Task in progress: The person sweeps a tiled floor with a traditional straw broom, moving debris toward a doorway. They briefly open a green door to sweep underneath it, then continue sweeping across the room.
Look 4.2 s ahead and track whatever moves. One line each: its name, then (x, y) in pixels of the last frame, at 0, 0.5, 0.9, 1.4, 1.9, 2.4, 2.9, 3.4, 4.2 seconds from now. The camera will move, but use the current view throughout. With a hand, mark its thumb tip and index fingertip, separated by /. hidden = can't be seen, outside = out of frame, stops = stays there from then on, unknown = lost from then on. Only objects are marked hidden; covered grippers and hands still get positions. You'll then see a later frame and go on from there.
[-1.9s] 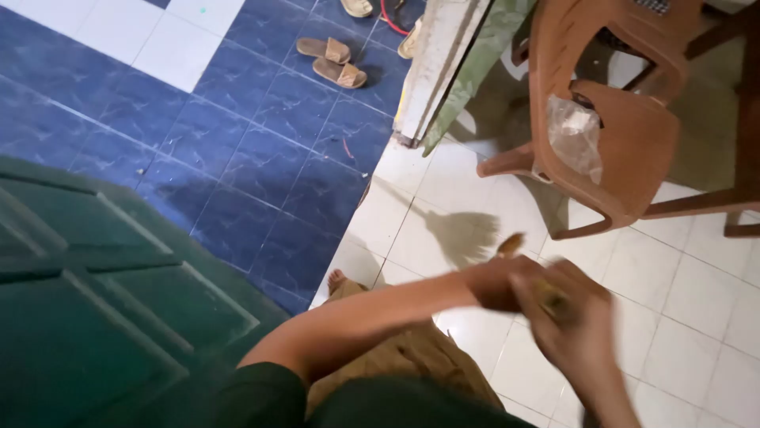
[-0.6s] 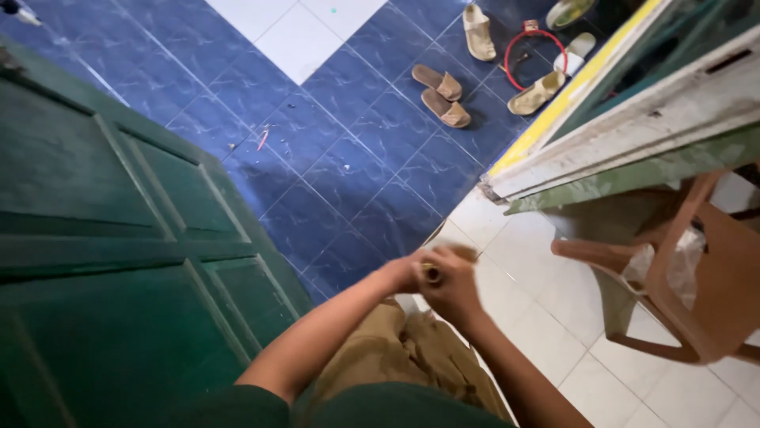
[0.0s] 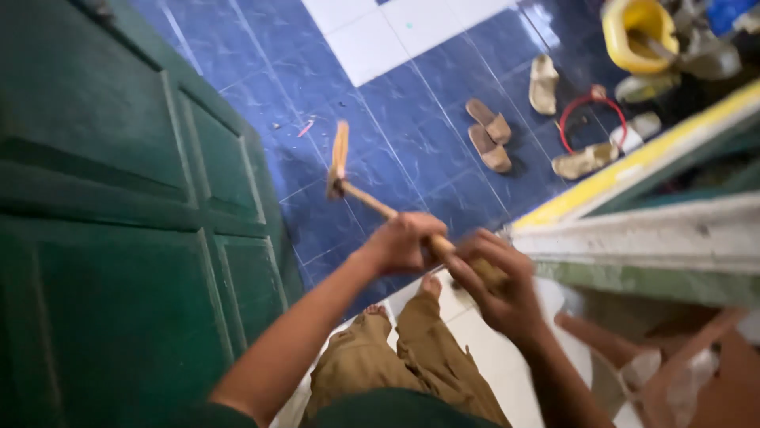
straw broom with wooden handle: (374, 204) (351, 318) (320, 208) (262, 92) (321, 192) outside (362, 151) (294, 112) (356, 68)
left hand: (444, 256)/(435, 246) (391, 277)/(391, 279) (348, 202)/(352, 206) (357, 81)/(352, 101) (364, 153)/(366, 164) (374, 18)/(370, 5) (382, 111)/(374, 113) (321, 93)/(324, 96) (397, 37)/(396, 33)
right hand: (443, 261)/(449, 269) (390, 273)/(380, 271) (355, 229)/(356, 226) (345, 68)/(334, 68) (356, 135)/(348, 138) (387, 13)/(381, 10) (363, 53)/(363, 52) (339, 76)/(334, 79) outside

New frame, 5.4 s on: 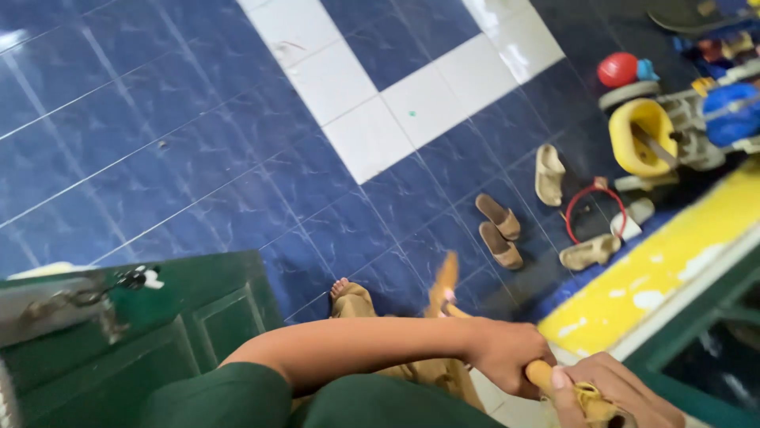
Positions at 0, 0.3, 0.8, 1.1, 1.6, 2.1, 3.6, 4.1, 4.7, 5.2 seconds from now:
straw broom with wooden handle: (457, 313) (519, 331) (366, 218) (335, 193) (618, 324) (592, 260) (592, 101) (548, 122) (589, 43) (700, 32)
left hand: (540, 391)/(531, 380) (521, 367)/(515, 365) (380, 255)/(384, 257) (391, 256)/(395, 248) (642, 396)/(647, 398) (579, 289)/(578, 283) (587, 176)/(590, 169) (526, 163)/(530, 166) (633, 130)/(635, 117) (683, 77)/(682, 77)
right hand: (562, 362)/(556, 386) (518, 345)/(519, 348) (381, 270)/(383, 268) (429, 266)/(433, 260) (698, 388)/(709, 407) (596, 299)/(601, 293) (631, 144)/(631, 142) (548, 140)/(553, 143) (727, 68)/(731, 60) (703, 40)/(710, 35)

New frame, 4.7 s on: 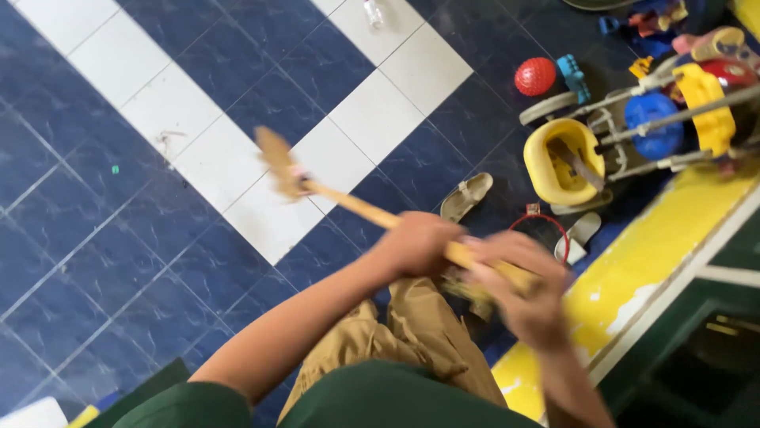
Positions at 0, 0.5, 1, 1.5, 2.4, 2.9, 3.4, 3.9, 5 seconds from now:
straw broom with wooden handle: (354, 206) (532, 113) (321, 141) (525, 58) (309, 29) outside outside outside outside
left hand: (452, 266)/(452, 250) (537, 151)/(540, 149) (384, 159)/(383, 160) (718, 75)/(722, 57) (388, 79)/(384, 76) outside outside outside outside
right hand: (469, 266)/(470, 258) (517, 145)/(522, 140) (403, 146)/(403, 140) outside/(738, 102) (394, 20)/(391, 13) outside outside outside outside

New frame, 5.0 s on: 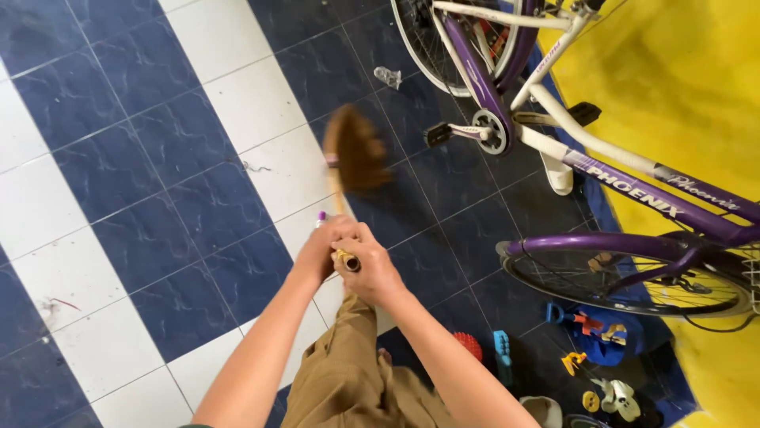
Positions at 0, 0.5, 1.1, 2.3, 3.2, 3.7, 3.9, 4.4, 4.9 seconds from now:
straw broom with wooden handle: (338, 196) (401, 248) (516, 199) (405, 71) (138, 52) outside outside outside outside
crushed clear plastic cup: (387, 77) (387, 77) (387, 77) (387, 77) (65, 76) (16, 66) stops
left hand: (353, 241)/(359, 238) (536, 331)/(530, 338) (490, 240)/(493, 214) (556, 155)/(566, 105) (271, 88)/(261, 83) outside outside outside outside
right hand: (337, 260)/(336, 247) (556, 339)/(553, 360) (482, 239)/(484, 241) (580, 114)/(562, 128) (228, 59)/(224, 43) outside outside outside outside

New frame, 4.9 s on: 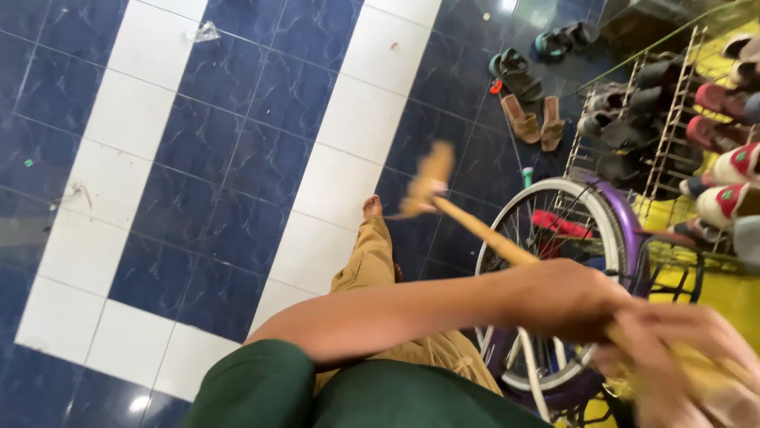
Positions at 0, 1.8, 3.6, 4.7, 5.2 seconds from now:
straw broom with wooden handle: (481, 229) (286, 52) (202, 28) outside (210, 23)
crushed clear plastic cup: (204, 32) (204, 32) (204, 32) outside outside
left hand: (610, 331)/(628, 325) (334, 60)/(337, 61) outside outside outside/(212, 16)
right hand: (624, 310)/(624, 331) (324, 20)/(329, 19) outside outside outside

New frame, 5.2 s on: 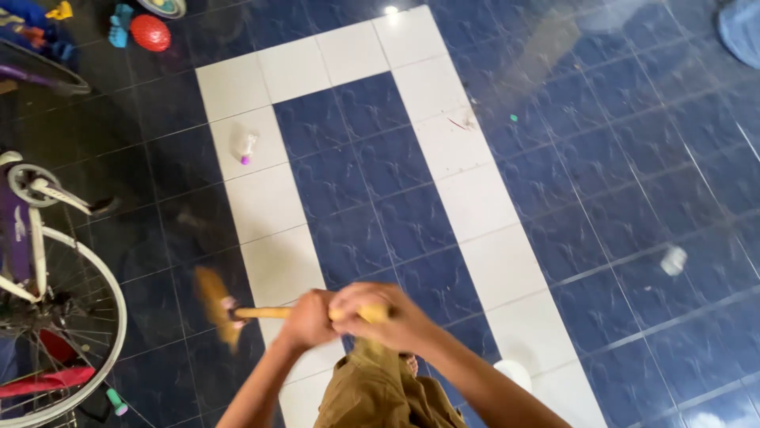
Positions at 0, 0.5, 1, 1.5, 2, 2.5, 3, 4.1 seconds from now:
straw broom with wooden handle: (264, 313) (399, 208) (430, 160) (260, 218) (446, 154) (510, 88) (367, 106) (365, 40)
thin pink scrap: (457, 124) (457, 124) (457, 124) (457, 124) (457, 124) (609, 93) (589, 134) (589, 134)
left hand: (350, 331)/(336, 322) (427, 237)/(426, 237) (479, 231)/(478, 221) (333, 247)/(329, 242) (466, 200)/(467, 192) (493, 118)/(481, 139) (392, 161)/(388, 160) (402, 111)/(394, 111)
right hand: (340, 334)/(339, 323) (410, 242)/(406, 240) (453, 213)/(437, 219) (326, 218)/(328, 218) (466, 176)/(466, 184) (525, 166)/(516, 157) (413, 124)/(418, 132) (435, 45)/(429, 54)

